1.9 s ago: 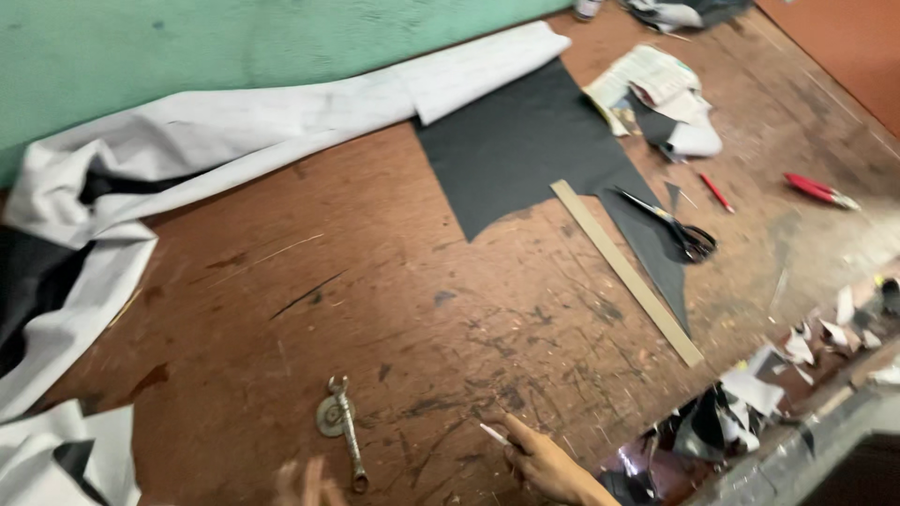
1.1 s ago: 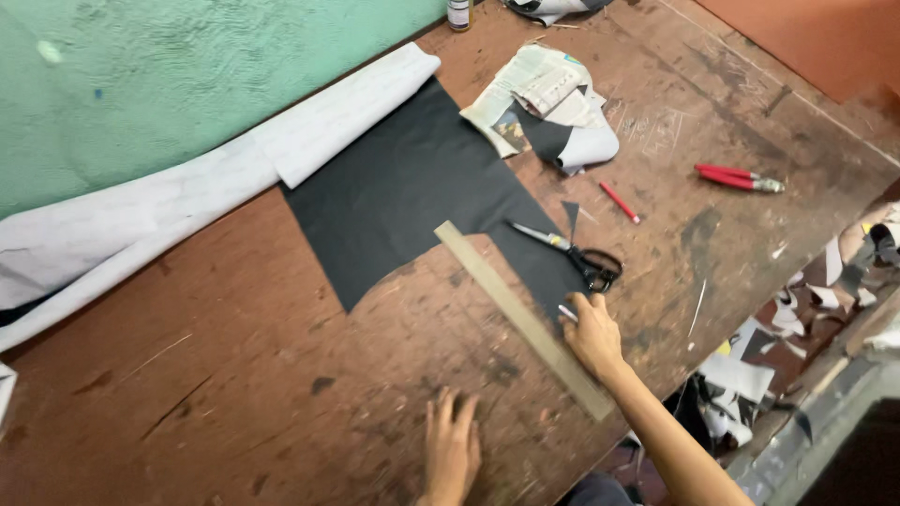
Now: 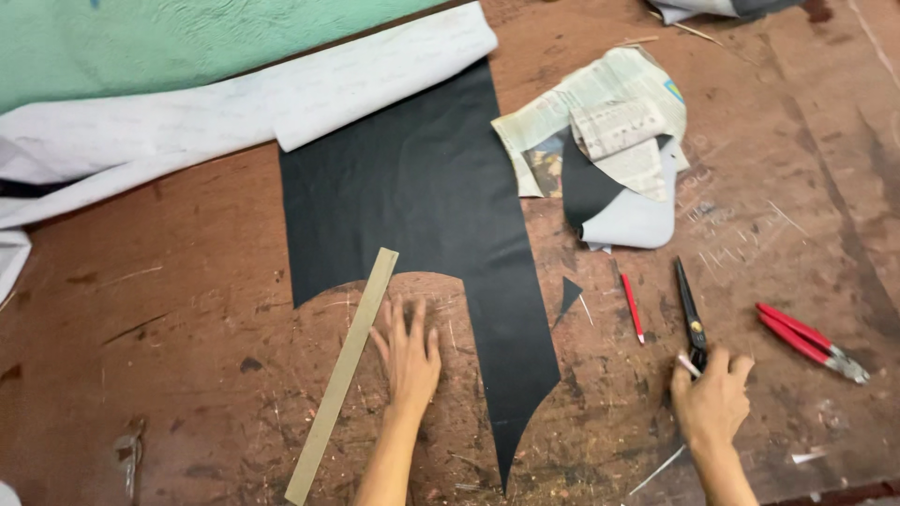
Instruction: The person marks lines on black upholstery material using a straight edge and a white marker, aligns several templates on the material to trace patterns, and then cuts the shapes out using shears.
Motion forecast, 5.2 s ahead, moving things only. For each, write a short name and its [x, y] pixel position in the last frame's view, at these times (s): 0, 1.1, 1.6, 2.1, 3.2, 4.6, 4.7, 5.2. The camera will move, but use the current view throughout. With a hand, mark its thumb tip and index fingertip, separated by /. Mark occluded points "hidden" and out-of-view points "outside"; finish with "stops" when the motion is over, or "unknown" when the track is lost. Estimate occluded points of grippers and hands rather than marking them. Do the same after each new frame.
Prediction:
large black upholstery sheet with white backing: [401, 190] [406, 187] [414, 251] [440, 254] [430, 248] [408, 233] stops
tan straight edge: [343, 372] [277, 448] stops
black-handled shears: [696, 330] [756, 393] stops
white marker: [689, 365] [545, 325] [577, 388] hidden [475, 411] [686, 388] [681, 478] outside
narrow newspaper template with pink patch: [623, 141] [623, 141] [623, 141] [623, 141] [623, 141] [559, 321] [550, 364] [533, 402]
left hand: [429, 332]/[415, 301] [314, 265]/[293, 257] [315, 324]/[288, 310] [369, 167]/[355, 123] [476, 386]/[475, 348] [518, 417]/[538, 379] [497, 391]/[557, 364] [494, 301]/[462, 260]
right hand: [675, 364]/[703, 360] [532, 322]/[545, 319] [569, 369]/[584, 350] [485, 350]/[486, 322] [482, 404]/[482, 369] [635, 388]/[631, 345] [627, 478]/[624, 419] outside/[611, 502]

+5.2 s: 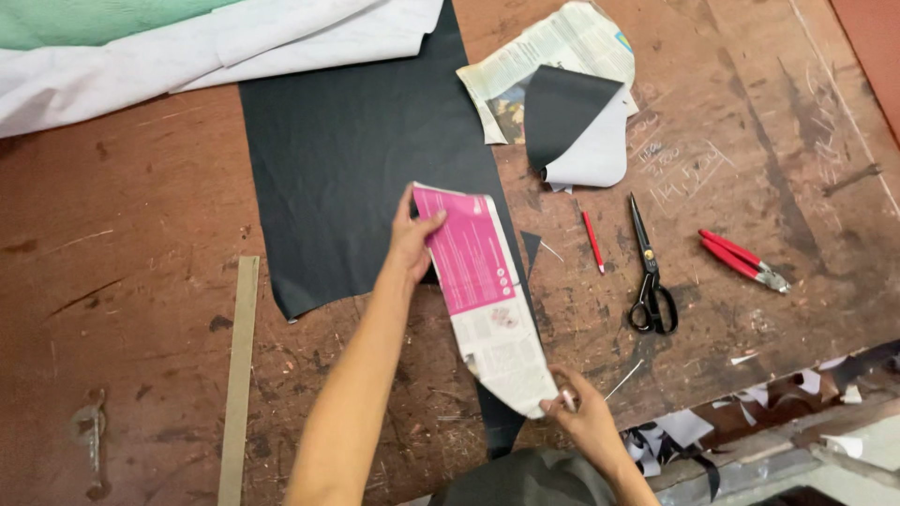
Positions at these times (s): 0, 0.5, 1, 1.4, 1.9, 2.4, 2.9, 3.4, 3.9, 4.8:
white marker: [568, 401] [575, 417] [514, 429] [527, 401] [579, 336] [634, 140] [711, 318] [566, 319] [555, 337] [631, 354]
narrow newspaper template with pink patch: [485, 302] [498, 237] [481, 270] [479, 245] [383, 104] [347, 145] stops
curved black-and-white fabric template: [577, 126] [577, 126] [577, 126] [577, 126] [577, 126] [595, 125] [594, 305] [489, 244] [487, 246] [525, 249]
left hand: [445, 213]/[414, 185] [428, 143]/[436, 111] [410, 157]/[411, 129] [469, 276]/[467, 246] [341, 134]/[303, 103] [471, 324]/[466, 299] [509, 249]/[516, 234] [446, 200]/[418, 158] [496, 282]/[546, 268] [563, 288]/[581, 295]
right hand: [545, 402]/[552, 369] [579, 387]/[577, 370] [501, 410]/[504, 383] [519, 390]/[527, 358] [582, 329]/[586, 310] [612, 146]/[611, 142] [661, 317]/[635, 300] [541, 327]/[543, 322] [538, 335]/[547, 329] [610, 351]/[617, 342]

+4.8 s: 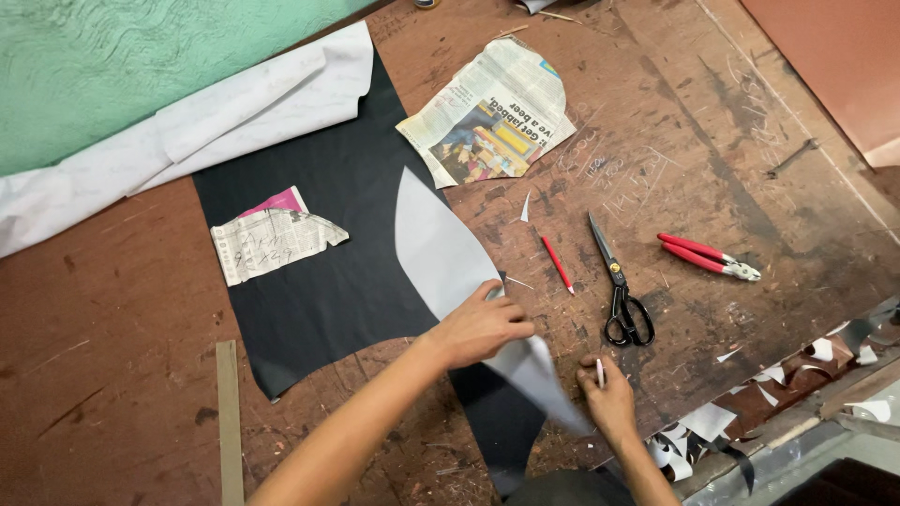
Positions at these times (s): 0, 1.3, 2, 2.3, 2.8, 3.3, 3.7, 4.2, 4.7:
white marker: [600, 372] [537, 381] [556, 376] [560, 364] [557, 352] [558, 353] [557, 350] [494, 238] [486, 257]
wide newspaper template with photo: [492, 118] [492, 118] [492, 118] [492, 118] [492, 118] [492, 118] [492, 118] [492, 118] [514, 81]
curved black-and-white fabric template: [471, 288] [434, 270] [433, 284] [418, 246] [420, 234] [420, 231] [419, 232] [423, 234] [412, 236]
left hand: [510, 325]/[527, 329] [422, 289]/[407, 254] [434, 321]/[409, 270] [423, 284]/[399, 239] [425, 272]/[401, 227] [423, 274]/[401, 229] [424, 271]/[402, 226] [409, 265]/[386, 239] [404, 271]/[387, 247]
right hand: [580, 372]/[586, 362] [522, 380]/[519, 376] [541, 373]/[547, 368] [545, 366]/[548, 364] [542, 355]/[545, 352] [543, 358]/[546, 356] [542, 355]/[545, 353] [491, 255]/[503, 219] [518, 149]/[527, 120]

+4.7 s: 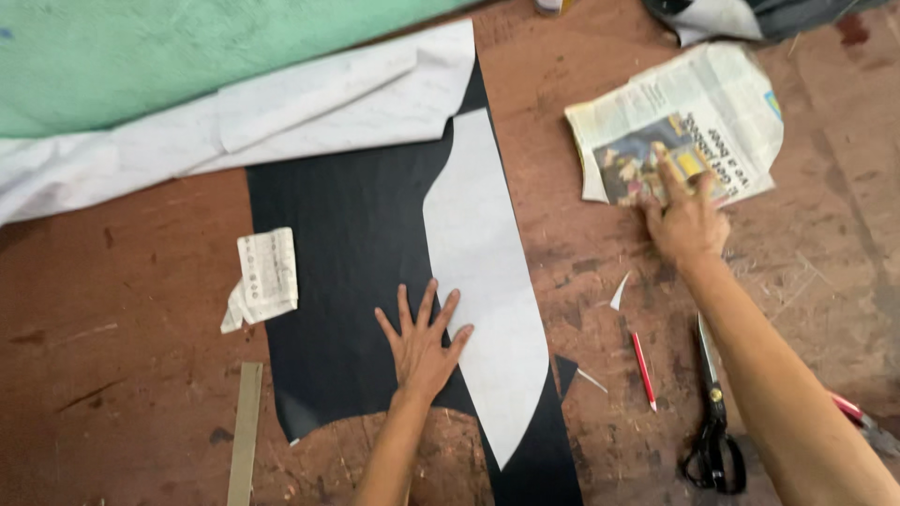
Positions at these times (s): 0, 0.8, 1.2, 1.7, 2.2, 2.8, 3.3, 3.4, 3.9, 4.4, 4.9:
tan straight edge: [243, 450] [243, 450] [243, 450] [243, 450] [243, 450] [243, 450] [243, 450] [243, 450] [243, 450] outside [351, 434]
white marker: [583, 354] [557, 388] [557, 393] [560, 387] [564, 390] [625, 472] [630, 470] [623, 465] outside stops
wide newspaper template with photo: [678, 129] [669, 207] stops
curved black-and-white fabric template: [487, 281] [489, 282] [490, 281] [487, 277] [483, 277] [331, 338] [306, 365] [300, 364] outside outside outside
left hand: [472, 329]/[457, 293] [477, 370]/[460, 319] [477, 369]/[459, 317] [475, 367]/[456, 313] [476, 366]/[457, 311] [303, 437]/[278, 432] [307, 464]/[270, 446] [264, 465]/[260, 448] outside outside [324, 447]/[337, 411]
right hand: [645, 204]/[666, 168] [546, 390]/[547, 358] [538, 392]/[551, 351] [539, 389]/[551, 351] [547, 380]/[558, 348] [633, 479]/[635, 462] [635, 472]/[638, 456] [628, 465]/[634, 449] [561, 470]/[561, 446] outside outside/[496, 502]

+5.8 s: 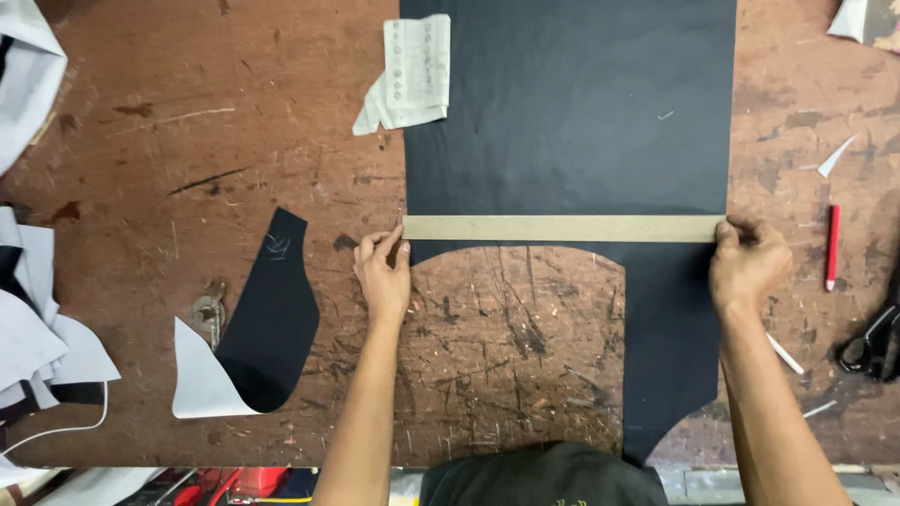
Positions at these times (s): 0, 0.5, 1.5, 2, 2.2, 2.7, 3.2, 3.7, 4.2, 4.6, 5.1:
tan straight edge: [564, 228] [562, 224] [560, 224] [555, 223] [570, 220] [582, 222] [578, 224] [562, 228] [567, 223] [602, 156] [602, 156]
black-handled shears: [883, 323] [883, 323] [883, 323] [883, 323] [883, 323] [883, 323] [883, 323] [883, 323] [883, 323] [883, 323] outside
white marker: [783, 354] [783, 354] [783, 354] [783, 354] [780, 344] [463, 256] [453, 237] [853, 232] [775, 320] [829, 307] [829, 307]
left hand: [408, 244]/[402, 227] [407, 244]/[402, 229] [404, 245]/[400, 235] [394, 224]/[375, 216] [419, 213]/[376, 185] [437, 224]/[380, 147] [434, 224]/[381, 145] [433, 227]/[379, 150] [521, 234]/[498, 182] [587, 247]/[583, 201] [762, 318]/[737, 277]
right hand: [728, 227]/[736, 219] [722, 223]/[730, 210] [733, 236]/[740, 237] [783, 324]/[813, 307] [773, 355]/[792, 343] [497, 260]/[488, 250] [496, 256]/[482, 237] [867, 243]/[867, 239] [781, 352]/[803, 334] [891, 382]/outside outside

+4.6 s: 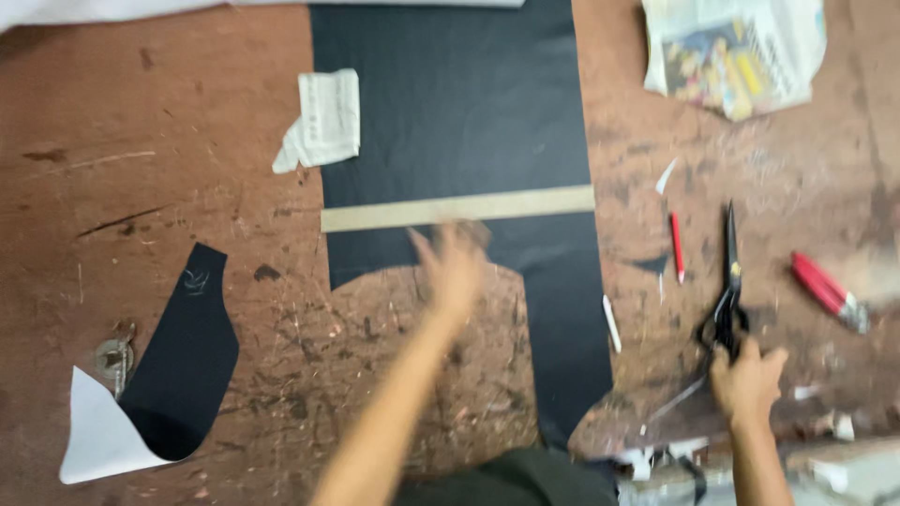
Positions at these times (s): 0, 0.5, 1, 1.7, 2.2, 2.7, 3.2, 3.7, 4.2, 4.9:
black-handled shears: [733, 281] [742, 270] [794, 258] [722, 213] [708, 209] [685, 205] [649, 203] [621, 207] [598, 213] [574, 210]
left hand: [478, 249]/[471, 209] [616, 301]/[595, 269] [647, 287]/[625, 257] [657, 275]/[638, 245] [652, 272]/[638, 245] stops
right hand: [717, 350]/[741, 338] [733, 318]/[770, 306] [846, 294]/[814, 289] [804, 215]/[758, 211] [790, 207]/[743, 204] [760, 200]/[725, 199] [720, 198]/[689, 195] [687, 200]/[660, 201] [666, 206]/[639, 207] [638, 206]/[611, 209]

